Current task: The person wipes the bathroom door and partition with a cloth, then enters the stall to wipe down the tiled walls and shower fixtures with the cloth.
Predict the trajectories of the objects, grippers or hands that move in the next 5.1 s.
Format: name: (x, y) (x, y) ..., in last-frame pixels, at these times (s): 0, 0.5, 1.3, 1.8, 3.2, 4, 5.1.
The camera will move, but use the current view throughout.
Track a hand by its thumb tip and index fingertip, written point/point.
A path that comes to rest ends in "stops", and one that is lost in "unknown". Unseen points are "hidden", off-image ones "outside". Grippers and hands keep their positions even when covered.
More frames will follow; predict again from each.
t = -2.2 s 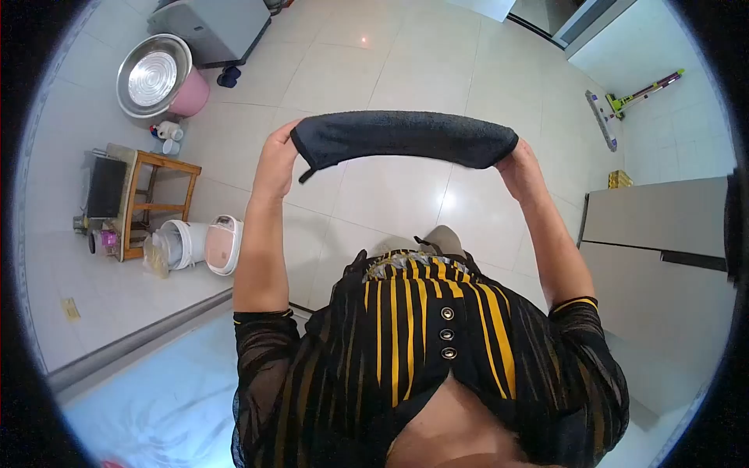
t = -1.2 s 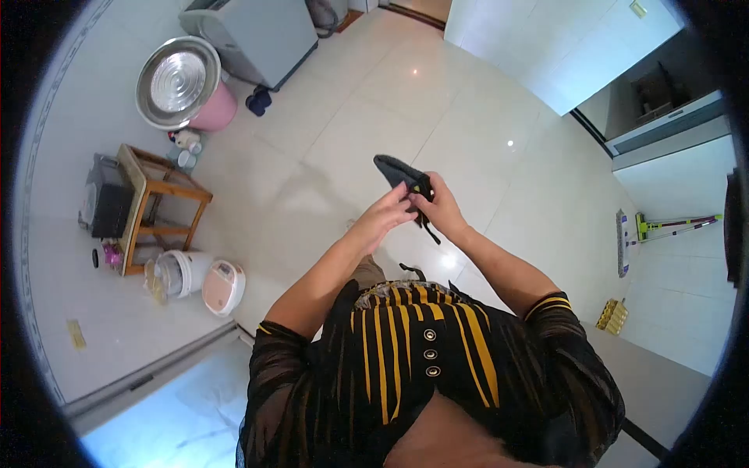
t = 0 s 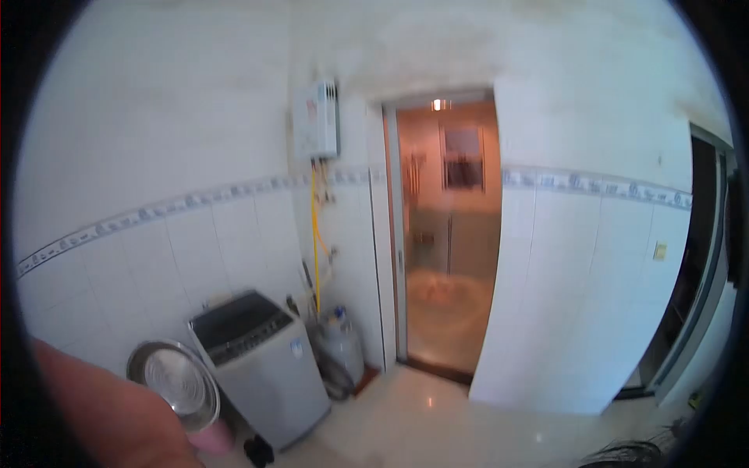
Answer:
dark gray cleaning cloth: outside (454, 450) (439, 350) (404, 273) (377, 196) (378, 172) (400, 207)
right hand: (506, 447)/(507, 437) (464, 448)/(467, 443) (446, 344)/(447, 345) (407, 266)/(408, 267) (378, 208)/(374, 198) (376, 171)/(378, 162) (401, 205)/(403, 202)

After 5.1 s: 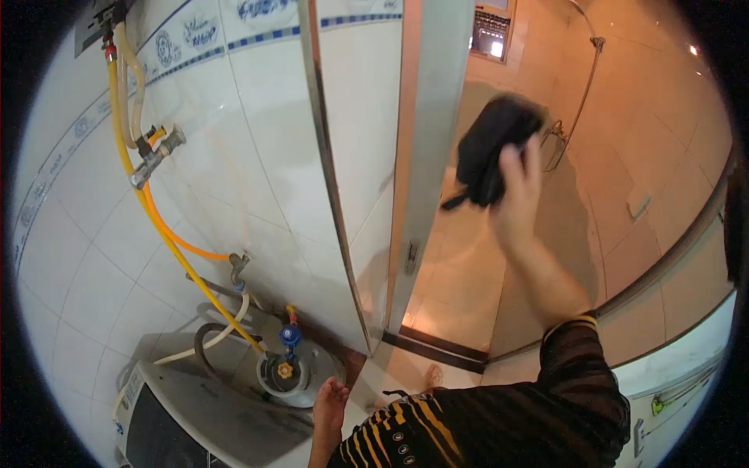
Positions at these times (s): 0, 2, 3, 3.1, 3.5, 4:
dark gray cleaning cloth: (494, 146) outside (442, 161) (436, 183) (419, 245) (408, 283)
left hand: (325, 385)/(332, 380) (352, 234)/(331, 211) unknown

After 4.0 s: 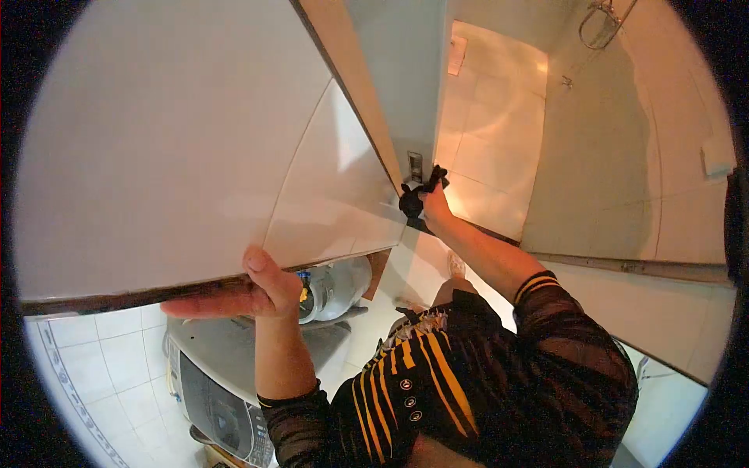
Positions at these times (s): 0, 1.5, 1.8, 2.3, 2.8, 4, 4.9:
dark gray cleaning cloth: (420, 194) (433, 127) (417, 185) (428, 139) (445, 199) (480, 139) (432, 166)
left hand: (253, 248)/(152, 296) (303, 183)/(185, 281) (287, 185)/(185, 288) (282, 185)/(186, 280) (284, 196)/(176, 301) (461, 173)/(465, 176) (436, 173)/(423, 177)
right hand: (416, 192)/(420, 175) (439, 135)/(421, 113) (419, 178)/(417, 189) (435, 152)/(420, 135) (449, 181)/(440, 186) (481, 126)/(472, 142) (467, 116)/(464, 123)

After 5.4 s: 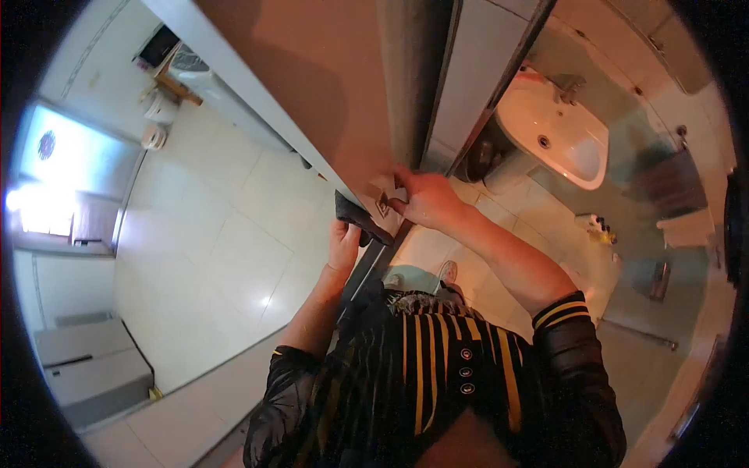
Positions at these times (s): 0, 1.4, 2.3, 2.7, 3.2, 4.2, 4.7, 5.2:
dark gray cleaning cloth: (357, 219) (367, 202) (360, 207) (375, 219) (376, 220) (395, 335) (299, 413) outside
left hand: (357, 215)/(357, 202) (367, 213)/(358, 188) (359, 217)/(360, 197) (373, 221)/(377, 215) (373, 218)/(378, 223) (406, 351)/(378, 347) (415, 455)/(399, 458) (394, 457)/(380, 458)
right hand: (392, 201)/(396, 175) (393, 214)/(396, 172) (390, 213)/(391, 193) (398, 210)/(400, 196) (400, 205)/(397, 190) (372, 327)/(386, 318) (283, 412)/(295, 402) outside

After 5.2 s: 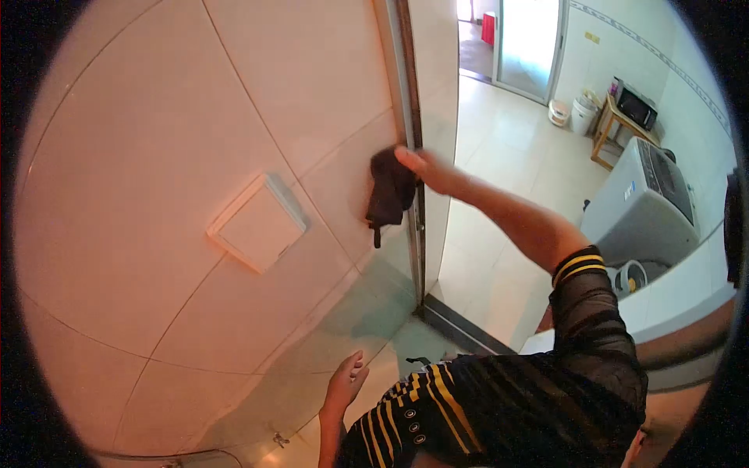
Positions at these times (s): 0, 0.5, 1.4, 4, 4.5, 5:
dark gray cleaning cloth: (391, 187) outside (288, 32) hidden hidden hidden
left hand: (366, 370)/(360, 352) (376, 357)/(366, 342) (356, 383)/(348, 370) (163, 343)/(147, 327) unknown
right hand: (396, 151)/(398, 171) outside (283, 77)/(272, 22) unknown

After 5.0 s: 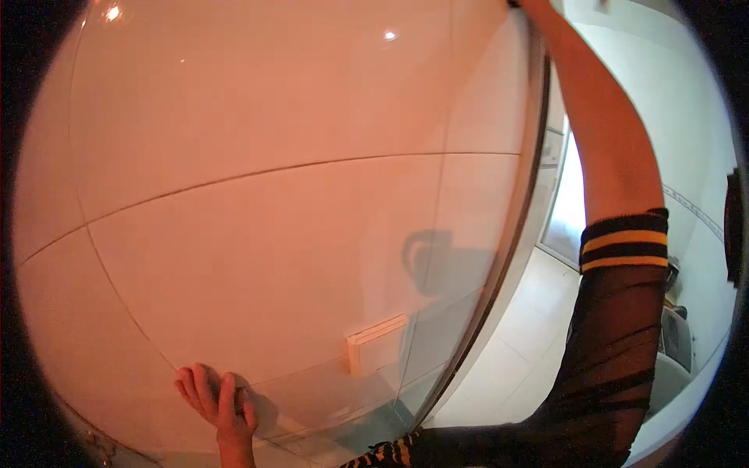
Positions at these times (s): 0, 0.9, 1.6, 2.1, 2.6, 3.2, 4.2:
dark gray cleaning cloth: (514, 4) outside hidden hidden hidden (503, 207) (446, 370)

